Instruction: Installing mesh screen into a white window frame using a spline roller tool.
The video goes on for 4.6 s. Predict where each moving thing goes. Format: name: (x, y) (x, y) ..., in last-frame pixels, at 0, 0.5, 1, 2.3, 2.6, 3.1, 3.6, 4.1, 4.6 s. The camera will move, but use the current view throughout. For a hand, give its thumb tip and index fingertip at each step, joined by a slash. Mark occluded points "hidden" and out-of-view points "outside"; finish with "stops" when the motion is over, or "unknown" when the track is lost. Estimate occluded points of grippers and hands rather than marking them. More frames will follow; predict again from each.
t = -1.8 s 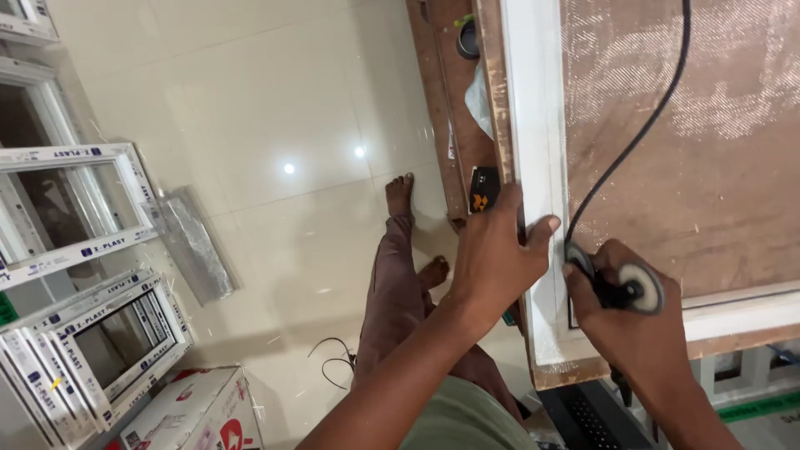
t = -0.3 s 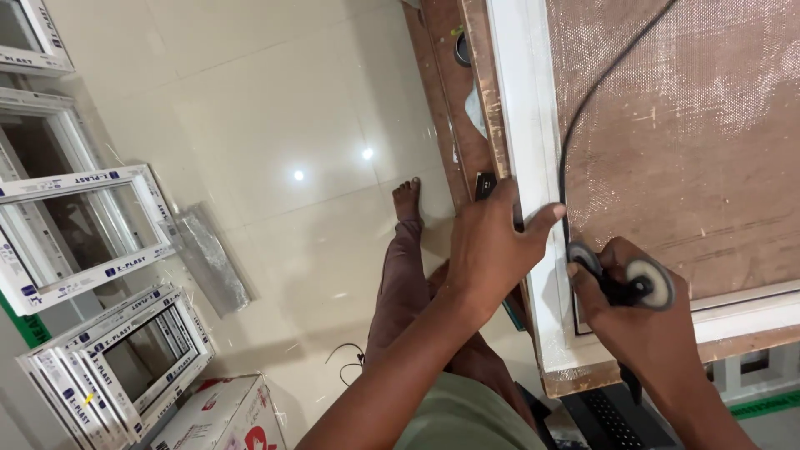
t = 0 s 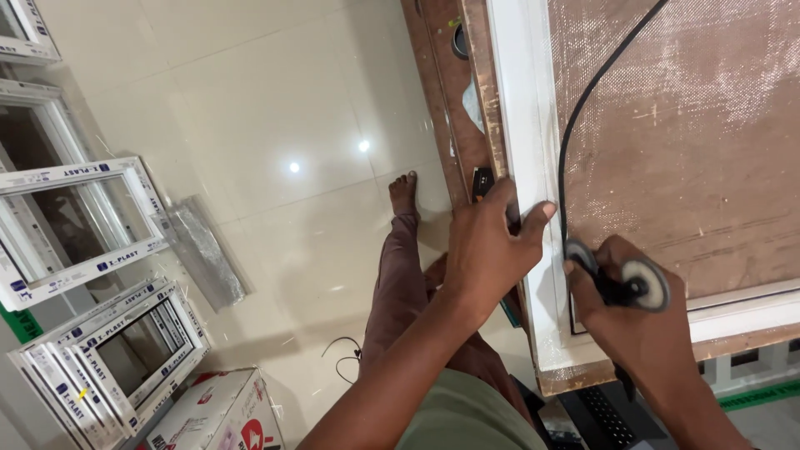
black two-wheel spline roller: (618, 281) (624, 276) (631, 251) (638, 320) (607, 306) (611, 305) (612, 292) stops
black rubber spline cord: (581, 103) (546, 113) (545, 112) (547, 101) (551, 114) (555, 109) (566, 113) (572, 121) (570, 112)
left hand: (550, 205)/(523, 206) (555, 207)/(522, 208) (556, 204)/(534, 187) (559, 220)/(529, 210) (575, 222)/(521, 211) (562, 228)/(528, 217) (561, 226)/(529, 210) (561, 234)/(532, 223) (560, 215)/(534, 213)
right hand: (571, 271)/(593, 288) (575, 267)/(605, 288) (576, 240)/(598, 260) (594, 289)/(616, 259) (572, 285)/(590, 274) (576, 284)/(587, 302) (573, 271)/(589, 297) (575, 268)/(595, 291) (572, 267)/(587, 282)

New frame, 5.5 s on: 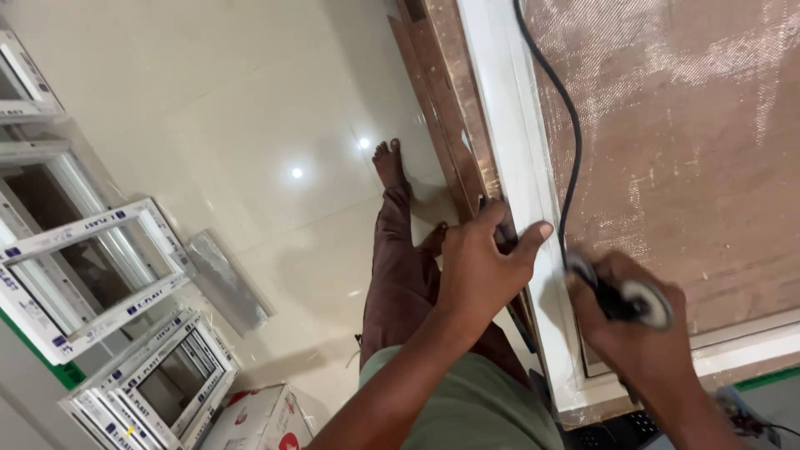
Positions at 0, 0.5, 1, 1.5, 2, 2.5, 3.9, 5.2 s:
black two-wheel spline roller: (618, 297) (615, 297) (612, 286) (606, 271) (606, 266) (605, 274) (578, 190) (591, 203)
black rubber spline cord: (575, 119) (585, 119) (590, 111) (569, 107) (541, 108) (545, 111) (531, 62) (501, 71)
left hand: (549, 227)/(515, 234) (549, 231)/(520, 225) (544, 210)/(512, 204) (540, 210)/(514, 194) (534, 214)/(504, 204) (535, 192)/(499, 188) (538, 185)/(506, 184) (533, 179)/(490, 184)
right hand: (573, 282)/(581, 290) (572, 283)/(583, 293) (569, 271)/(587, 288) (563, 259)/(575, 273) (563, 256)/(586, 272) (563, 262)/(583, 278) (538, 183)/(566, 132) (551, 222)/(581, 157)

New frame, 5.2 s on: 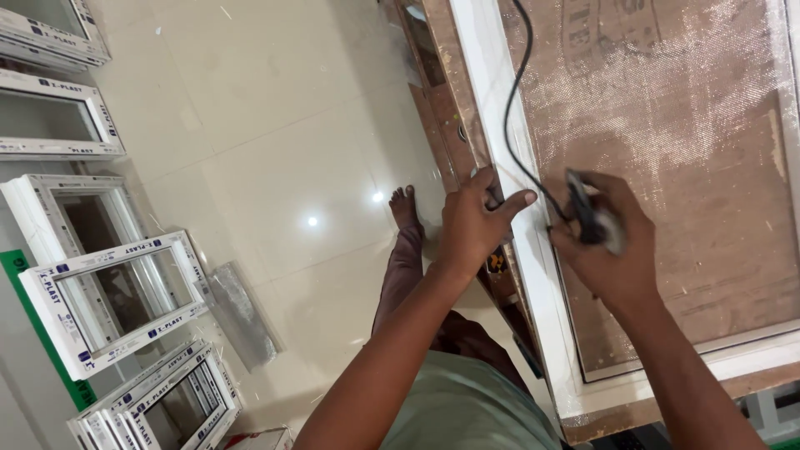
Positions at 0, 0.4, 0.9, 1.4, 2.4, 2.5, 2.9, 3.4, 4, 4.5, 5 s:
black two-wheel spline roller: (588, 215) (636, 292) (673, 367) (678, 359) (576, 253) (578, 260) (585, 266) (599, 304) (594, 301) (595, 302) (600, 298)
black rubber spline cord: (509, 106) (653, 118) (660, 177) (693, 176) (687, 149) (688, 146) (693, 145) (705, 152) (710, 158) (706, 161) (698, 152)
left hand: (536, 196)/(499, 203) (534, 194)/(503, 196) (530, 192)/(496, 204) (558, 224)/(490, 186) (559, 220)/(524, 232) (559, 227)/(534, 233) (538, 222)/(516, 219) (552, 223)/(526, 236) (548, 243)/(526, 242) (558, 240)/(530, 249) (552, 237)/(527, 242)
right hand: (553, 232)/(577, 176) (591, 273)/(625, 242) (632, 342)/(664, 333) (634, 322)/(678, 314) (551, 249)/(602, 210) (549, 252)/(608, 214) (552, 251)/(591, 216) (568, 291)/(576, 278) (568, 289)/(575, 275) (569, 289)/(577, 288) (571, 289)/(589, 303)

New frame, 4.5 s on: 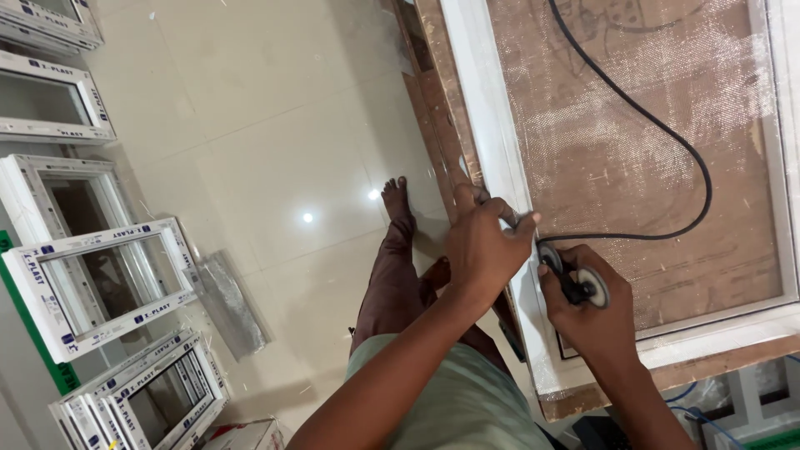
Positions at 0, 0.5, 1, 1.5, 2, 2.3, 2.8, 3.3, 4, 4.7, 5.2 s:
black rubber spline cord: (675, 135) (668, 128) (667, 123) (671, 127) (667, 141) (664, 138) (656, 138) (655, 134) (654, 147) (653, 154) (634, 157)
left hand: (535, 219)/(508, 228) (529, 216)/(505, 221) (536, 226)/(513, 229) (526, 228)/(510, 233) (526, 230)/(495, 202) (525, 229)/(495, 199) (524, 229)/(493, 202) (525, 226)/(491, 200) (520, 219)/(475, 176) (524, 214)/(478, 169) (528, 210)/(483, 168)
right hand: (544, 266)/(553, 266) (547, 267)/(565, 280) (547, 265)/(565, 277) (546, 267)/(566, 279) (545, 264)/(568, 286) (547, 267)/(560, 283) (543, 263)/(553, 275) (546, 265)/(556, 273) (544, 265)/(565, 280) (546, 275)/(565, 289) (539, 261)/(553, 276)

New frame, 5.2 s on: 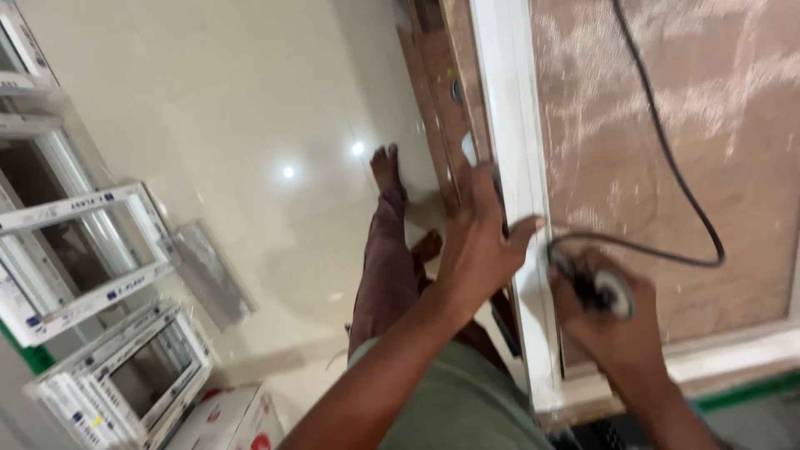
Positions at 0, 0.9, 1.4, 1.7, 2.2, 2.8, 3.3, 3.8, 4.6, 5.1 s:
black two-wheel spline roller: (590, 286) (589, 279) (586, 280) (580, 281) (578, 271) (587, 271) (585, 260) (582, 262) (579, 264) (587, 266)
black rubber spline cord: (675, 171) (677, 157) (673, 157) (672, 158) (667, 154) (657, 150) (656, 150) (650, 152) (624, 154) (577, 156)
left hand: (542, 217)/(496, 165) (543, 210)/(496, 188) (545, 223)/(489, 181) (550, 219)/(489, 175) (535, 212)/(489, 175) (532, 205)/(497, 166) (531, 202)/(498, 161) (529, 213)/(495, 179) (525, 188)/(491, 153) (535, 174)/(497, 161)
right hand: (550, 275)/(563, 292) (552, 264)/(569, 282) (550, 265)/(563, 281) (544, 267)/(561, 281) (544, 260)/(569, 282) (548, 257)/(571, 276) (545, 246)/(567, 265) (543, 248)/(566, 270) (540, 251)/(563, 265) (545, 253)/(561, 264)

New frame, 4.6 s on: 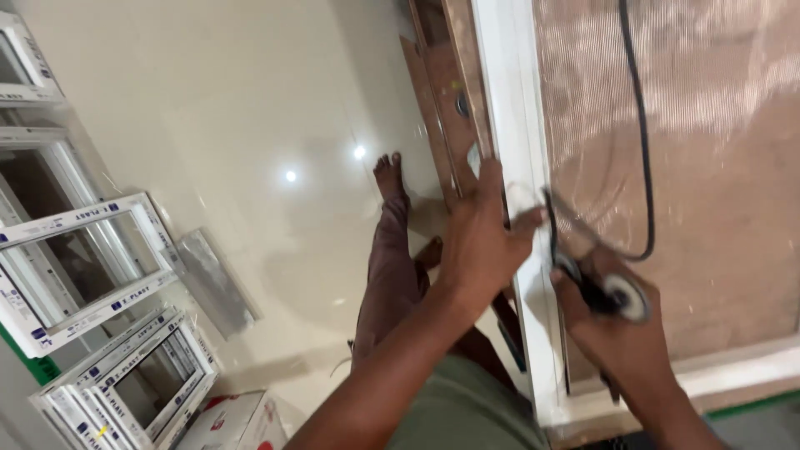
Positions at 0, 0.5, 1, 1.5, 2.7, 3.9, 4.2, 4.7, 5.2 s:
black two-wheel spline roller: (600, 290) (609, 291) (604, 277) (601, 250) (591, 260) (590, 249) (594, 256) (596, 245) (602, 281)
black rubber spline cord: (648, 175) (596, 175) (597, 169) (595, 157) (594, 165) (615, 101) (613, 99) (608, 89) (611, 106)
left hand: (541, 210)/(504, 173) (552, 197)/(511, 182) (549, 205)/(503, 161) (540, 203)/(500, 162) outside (536, 193)/(502, 157) (535, 188)/(504, 154) (536, 186)/(499, 144) (539, 185)/(507, 154)
right hand: (558, 275)/(583, 291) (563, 276)/(581, 289) (560, 267)/(586, 287) (564, 241)/(594, 265) (557, 256)/(580, 269) (553, 235)/(579, 257) (554, 242)/(575, 260) (558, 235)/(581, 250) (558, 269)/(568, 281)

